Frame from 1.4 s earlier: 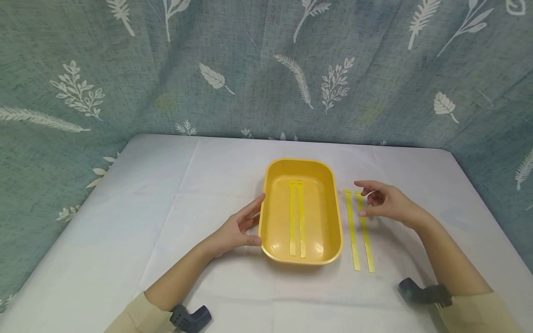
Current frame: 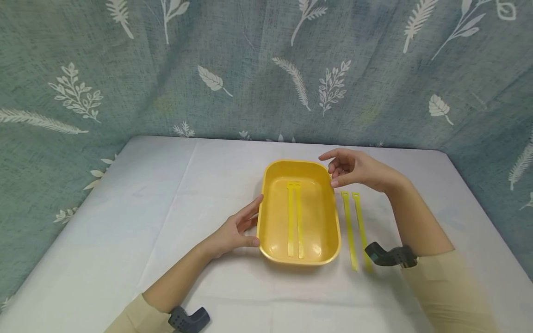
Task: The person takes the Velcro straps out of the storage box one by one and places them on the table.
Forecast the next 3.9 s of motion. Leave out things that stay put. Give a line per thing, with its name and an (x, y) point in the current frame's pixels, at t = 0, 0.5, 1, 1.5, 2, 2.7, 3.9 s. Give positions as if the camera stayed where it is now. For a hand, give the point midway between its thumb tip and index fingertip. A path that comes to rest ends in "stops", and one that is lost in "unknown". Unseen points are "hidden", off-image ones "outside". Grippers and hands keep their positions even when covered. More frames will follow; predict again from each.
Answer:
right hand: (315, 172) (297, 161) (279, 171) (275, 185) (276, 191) (269, 188) (269, 192)

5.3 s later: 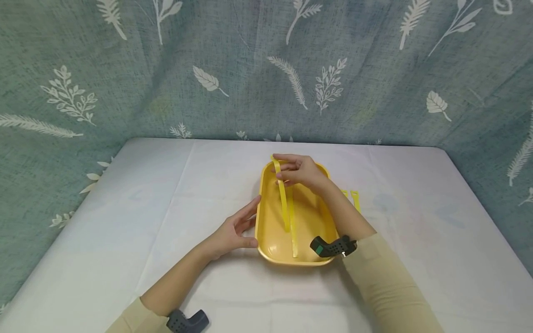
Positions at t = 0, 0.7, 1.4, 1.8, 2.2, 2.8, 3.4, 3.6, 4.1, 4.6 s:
yellow Velcro strap: (283, 195) (287, 182) (298, 170) (307, 169) (323, 173) (349, 184) (375, 207) (377, 218) (378, 230) (376, 228)
right hand: (266, 165) (271, 157) (282, 154) (292, 153) (309, 157) (334, 170) (356, 192) (359, 200) (362, 214) (360, 213)

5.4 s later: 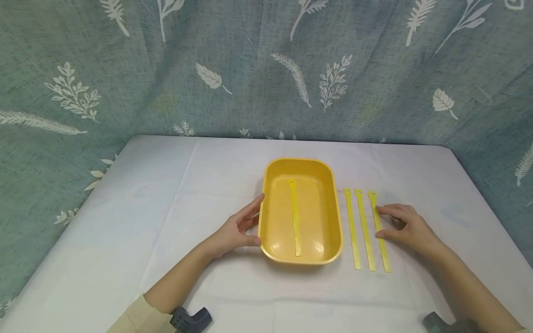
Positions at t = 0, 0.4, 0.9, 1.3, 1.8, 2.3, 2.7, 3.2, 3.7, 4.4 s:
right hand: (364, 221) (363, 222) (360, 212) (352, 200) (341, 184) (327, 172) (316, 167) (296, 166) (283, 174) (281, 189)

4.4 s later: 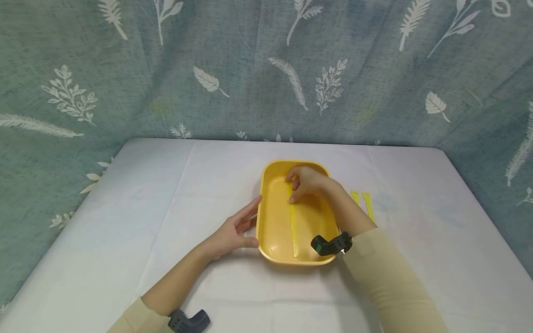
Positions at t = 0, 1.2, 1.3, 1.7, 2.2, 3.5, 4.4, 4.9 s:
yellow Velcro strap: (293, 219) (282, 217) (281, 214) (286, 208) (287, 195) (288, 181) (319, 175) (344, 183)
right hand: (278, 191) (268, 192) (267, 190) (264, 178) (266, 169) (272, 160) (305, 153) (330, 162)

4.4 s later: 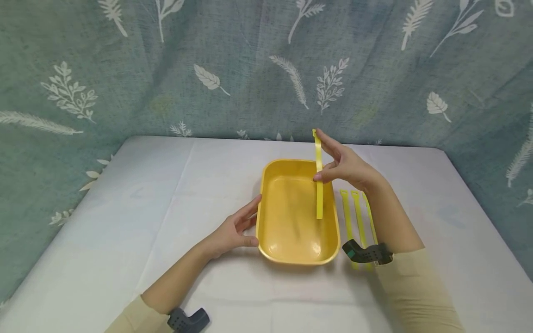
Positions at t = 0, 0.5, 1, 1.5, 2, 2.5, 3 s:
yellow Velcro strap: (320, 175) (345, 183) (367, 198) (389, 216) (393, 229) (389, 232) (387, 232)
right hand: (306, 153) (331, 161) (352, 177) (372, 194) (374, 208) (371, 212) (369, 217)

